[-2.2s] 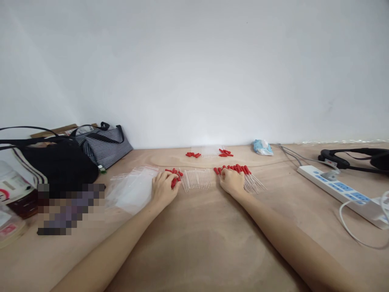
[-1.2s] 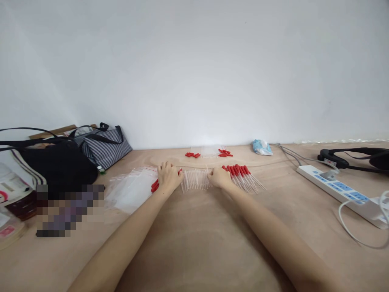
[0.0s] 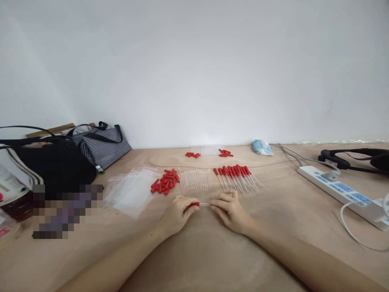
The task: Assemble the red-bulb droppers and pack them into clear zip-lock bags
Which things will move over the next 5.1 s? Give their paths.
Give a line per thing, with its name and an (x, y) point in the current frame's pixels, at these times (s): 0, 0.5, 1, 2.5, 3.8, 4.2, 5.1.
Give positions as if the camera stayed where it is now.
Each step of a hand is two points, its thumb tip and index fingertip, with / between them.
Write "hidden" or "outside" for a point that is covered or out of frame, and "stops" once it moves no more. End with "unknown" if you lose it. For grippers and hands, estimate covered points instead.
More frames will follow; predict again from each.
clear glass dropper tube: hidden hidden hidden (207, 174) (209, 204) (207, 209) (206, 210)
left hand: (198, 206)/(200, 206) (201, 211)/(202, 215) (201, 211)/(204, 213) (178, 177)/(177, 175) (198, 205)/(201, 206) (199, 208)/(202, 209) (202, 211)/(204, 215)
right hand: (214, 207)/(207, 206) (214, 209)/(209, 213) (210, 213)/(209, 217) (208, 175)/(211, 178) (216, 206)/(211, 207) (214, 211)/(209, 212) (210, 211)/(208, 218)

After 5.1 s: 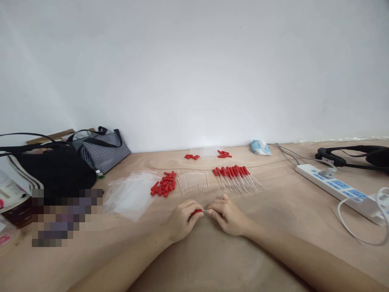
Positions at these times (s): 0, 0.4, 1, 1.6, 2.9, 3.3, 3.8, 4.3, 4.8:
red rubber bulb: (197, 212) (225, 175) (220, 172) hidden hidden hidden hidden hidden hidden
clear glass dropper tube: (207, 211) (232, 181) hidden hidden hidden hidden hidden hidden hidden
red rubber bulb: hidden hidden hidden (160, 177) (199, 205) (199, 207) (200, 210) (198, 209) (210, 173)
clear glass dropper tube: hidden hidden hidden (204, 177) (208, 205) (207, 206) (207, 210) (205, 208) (215, 181)
left hand: (202, 212)/(204, 216) (183, 195)/(181, 182) (183, 193)/(180, 199) (166, 176)/(167, 178) (202, 206)/(205, 205) (203, 207)/(204, 210) (202, 208)/(203, 213) (202, 208)/(203, 208) (178, 192)/(176, 184)
right hand: (210, 212)/(208, 219) (226, 179)/(224, 178) (219, 177)/(219, 180) (207, 178)/(210, 182) (214, 207)/(207, 207) (214, 207)/(206, 206) (213, 208)/(208, 211) (207, 207)/(206, 212) (217, 181)/(213, 180)

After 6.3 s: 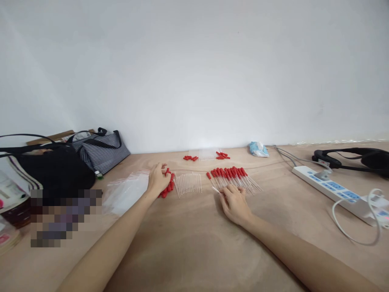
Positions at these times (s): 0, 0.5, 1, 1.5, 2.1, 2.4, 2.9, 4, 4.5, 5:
red rubber bulb: (164, 170) (193, 204) (193, 205) (195, 208) (197, 212) (194, 208) (213, 174) hidden hidden hidden
clear glass dropper tube: (216, 191) (206, 200) (206, 204) (204, 208) (203, 211) (203, 208) (216, 181) hidden hidden hidden
red rubber bulb: hidden hidden hidden hidden hidden hidden hidden (176, 173) (193, 201) (191, 200)
left hand: (168, 175)/(170, 169) (197, 206)/(198, 207) (198, 207)/(199, 209) (198, 209)/(199, 212) (201, 212)/(199, 217) (199, 210)/(199, 207) (184, 201)/(186, 196) (176, 175)/(178, 173) (195, 205)/(198, 197) (194, 202)/(198, 199)
right hand: (223, 194)/(219, 196) (213, 204)/(209, 204) (211, 206)/(207, 206) (210, 207)/(205, 210) (206, 208)/(205, 213) (208, 207)/(204, 209) (215, 180)/(213, 182) (209, 182)/(208, 183) (216, 200)/(209, 199) (209, 206)/(203, 204)

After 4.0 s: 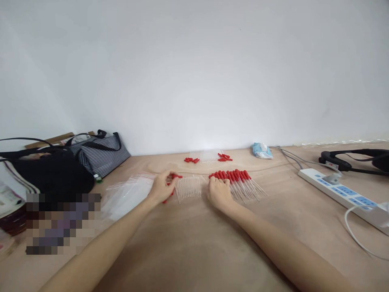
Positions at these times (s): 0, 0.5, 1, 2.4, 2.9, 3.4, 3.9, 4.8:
red rubber bulb: (177, 176) (195, 206) (193, 205) (201, 200) (231, 176) hidden hidden hidden
red rubber bulb: hidden hidden hidden hidden hidden (165, 196) (183, 193) (197, 209)
clear glass dropper tube: hidden hidden hidden hidden hidden (197, 181) (212, 186) (209, 211)
left hand: (176, 178)/(179, 176) (197, 210)/(200, 202) (196, 208)/(200, 204) (194, 210)/(197, 200) (169, 192)/(165, 191) (172, 195)/(169, 193) (180, 198)/(182, 195) (201, 209)/(205, 211)
right hand: (211, 186)/(210, 186) (219, 205)/(211, 204) (211, 212)/(205, 209) (216, 203)/(214, 206) (230, 181)/(231, 179) (198, 184)/(201, 183) (212, 189)/(212, 190) (214, 216)/(211, 217)

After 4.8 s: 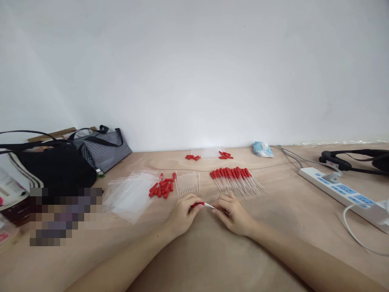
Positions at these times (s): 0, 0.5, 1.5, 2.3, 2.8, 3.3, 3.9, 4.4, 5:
red rubber bulb: (198, 204) (199, 213) (238, 174) hidden hidden hidden hidden hidden hidden
red rubber bulb: hidden hidden hidden (161, 189) (196, 205) (199, 204) (201, 215) (201, 212) (208, 172)
clear glass dropper tube: hidden hidden hidden (198, 177) (218, 198) (210, 204) (210, 214) (208, 211) (211, 180)
left hand: (201, 204)/(205, 207) (206, 213)/(205, 218) (173, 191)/(171, 185) (167, 185)/(166, 186) (195, 206)/(200, 206) (201, 205)/(204, 207) (205, 216)/(206, 220) (204, 214)/(206, 215) (170, 195)/(166, 196)
right hand: (214, 211)/(211, 212) (215, 212)/(210, 214) (240, 179)/(238, 179) (201, 179)/(204, 182) (226, 202)/(218, 198) (216, 209)/(208, 206) (218, 214)/(211, 217) (213, 214)/(207, 215) (208, 182)/(208, 182)

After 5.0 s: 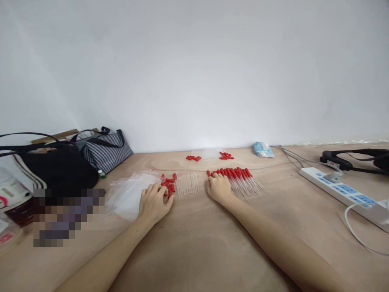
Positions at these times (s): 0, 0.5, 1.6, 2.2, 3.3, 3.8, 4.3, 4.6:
red rubber bulb: (166, 194) (182, 204) (200, 207) (201, 214) hidden hidden (210, 174) (210, 174)
clear glass dropper tube: hidden (197, 181) (211, 209) (210, 213) hidden hidden (216, 184) (216, 184)
red rubber bulb: hidden hidden hidden hidden (168, 189) (195, 204) (198, 205) (198, 205)
left hand: (171, 196)/(167, 197) (178, 205)/(179, 205) (203, 208)/(206, 211) (205, 215)/(205, 219) (173, 188)/(173, 185) (191, 201)/(193, 200) (200, 206)/(202, 207) (201, 206)/(204, 208)
right hand: (209, 183)/(209, 182) (197, 180)/(199, 183) (218, 213)/(209, 210) (215, 213)/(210, 217) (201, 179)/(202, 180) (203, 182)/(202, 180) (221, 205)/(215, 206) (218, 209)/(211, 208)

